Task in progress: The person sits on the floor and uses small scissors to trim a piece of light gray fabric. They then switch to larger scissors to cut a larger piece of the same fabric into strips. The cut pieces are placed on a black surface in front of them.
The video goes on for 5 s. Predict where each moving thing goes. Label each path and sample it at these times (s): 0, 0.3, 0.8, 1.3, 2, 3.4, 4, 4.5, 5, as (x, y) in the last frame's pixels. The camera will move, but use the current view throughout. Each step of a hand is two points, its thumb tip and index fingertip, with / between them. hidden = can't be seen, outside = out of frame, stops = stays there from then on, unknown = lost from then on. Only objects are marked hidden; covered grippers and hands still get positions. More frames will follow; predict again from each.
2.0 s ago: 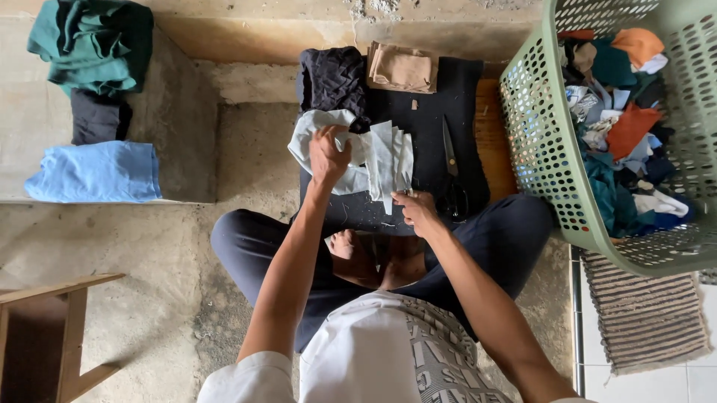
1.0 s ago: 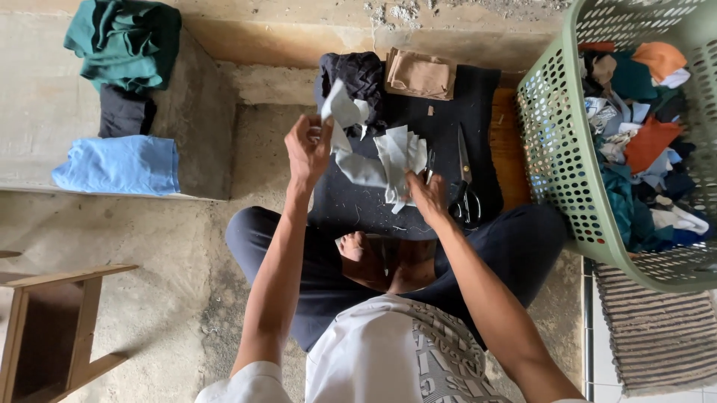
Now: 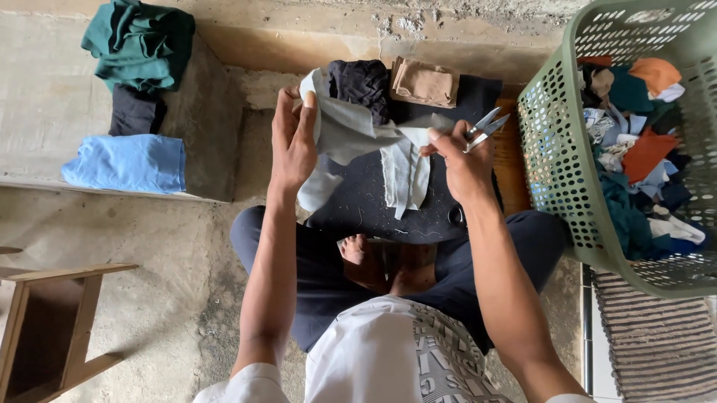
light gray fabric piece: (350, 134) (361, 156) (397, 187) (408, 184) (408, 180) (393, 167) (391, 161) (406, 149) (405, 167)
small silver thread snips: (484, 128) (495, 123) (500, 115) (486, 116) (501, 112) (499, 116) (466, 139) (493, 132) (505, 139)
left hand: (307, 98)/(317, 104) (303, 104)/(319, 122) (371, 172)/(369, 177) (409, 177)/(430, 152) (406, 163)/(396, 194) (384, 153)/(378, 169) (380, 157)/(388, 156) (394, 182)/(385, 180) (405, 196)/(385, 182)
right hand: (427, 132)/(456, 153) (446, 128)/(467, 148) (446, 123)/(470, 140) (439, 140)/(466, 151) (449, 127)/(474, 143) (431, 131)/(484, 144) (430, 125)/(444, 156) (429, 139)/(464, 153) (436, 155)/(476, 171)

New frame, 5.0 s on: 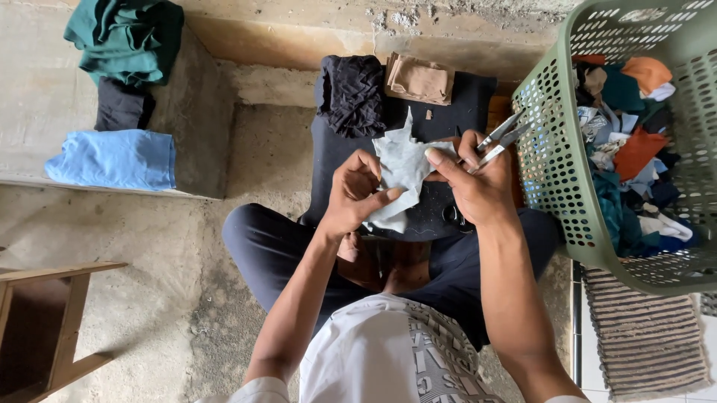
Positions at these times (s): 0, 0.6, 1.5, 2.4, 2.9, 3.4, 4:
light gray fabric piece: (400, 166) (399, 162) (380, 182) (363, 182) (364, 179) (369, 170) (380, 184)
small silver thread snips: (501, 138) (508, 150) (475, 163) (488, 160) (445, 171) (459, 176) (463, 168)
left hand: (400, 195)/(380, 180) (406, 196)/(415, 168) (394, 196)/(402, 146) (385, 181)/(395, 160) (382, 182)/(393, 162) (387, 189)/(395, 151) (393, 205)/(414, 158)
right hand: (432, 153)/(471, 170) (441, 155)/(478, 178) (402, 180)/(451, 189) (428, 162)/(462, 182) (392, 185)/(429, 189) (402, 183)/(441, 192) (409, 180)/(443, 186)

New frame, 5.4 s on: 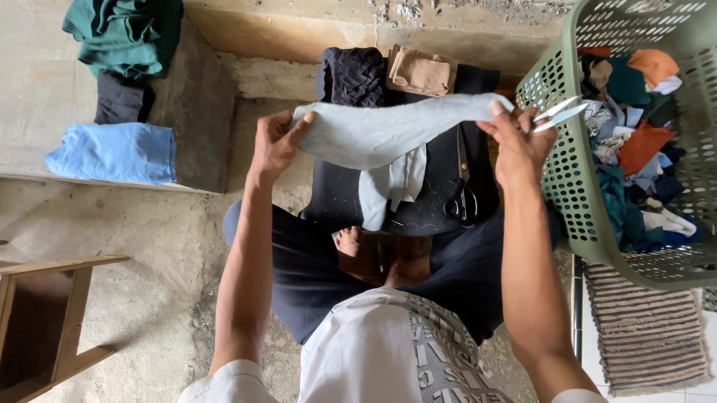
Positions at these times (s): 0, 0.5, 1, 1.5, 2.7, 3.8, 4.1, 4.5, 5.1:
light gray fabric piece: (381, 132) (382, 92) (388, 126) (390, 150) (397, 147) (383, 163) (382, 168) stops
small silver thread snips: (556, 114) (622, 88) (569, 89) (467, 138) (436, 170) stops
large black-handled scissors: (463, 174) (463, 174) (463, 174) (463, 174) (463, 168) (426, 217) (423, 216) (417, 214) (412, 214)
left hand: (313, 119)/(303, 137) (298, 68)/(288, 98) (319, 81)/(319, 99) (355, 159)/(343, 157) (403, 185)/(395, 175) (388, 198)/(378, 178) (369, 201)/(363, 178) (365, 204)/(361, 180) (376, 205)/(371, 181)
right hand: (500, 104)/(522, 127) (538, 80)/(571, 105) (509, 90)/(533, 105) (455, 134)/(462, 152) (445, 204)/(469, 186) (453, 257)/(441, 260) (447, 255)/(436, 257) (443, 259)/(432, 253) (434, 260)/(428, 255)

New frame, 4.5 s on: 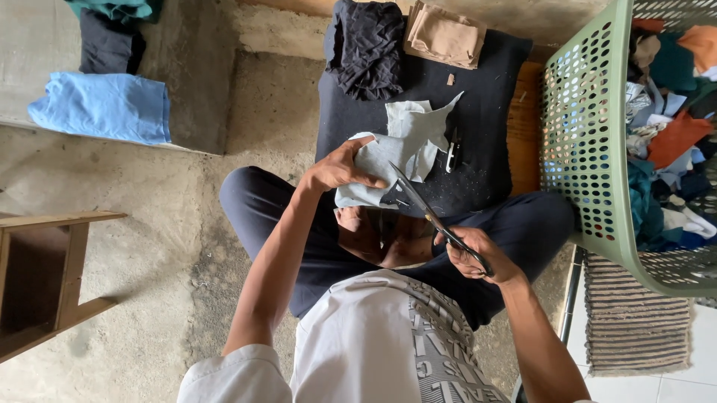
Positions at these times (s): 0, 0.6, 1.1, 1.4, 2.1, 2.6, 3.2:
left hand: (371, 186)/(368, 159) (384, 190)/(380, 163) (388, 193)/(383, 166) (389, 196)/(386, 167) (383, 191)/(378, 163) (390, 198)/(387, 169) (388, 195)/(386, 166)
right hand: (449, 250)/(437, 242) (440, 250)/(433, 243) (434, 248)/(427, 242) stops

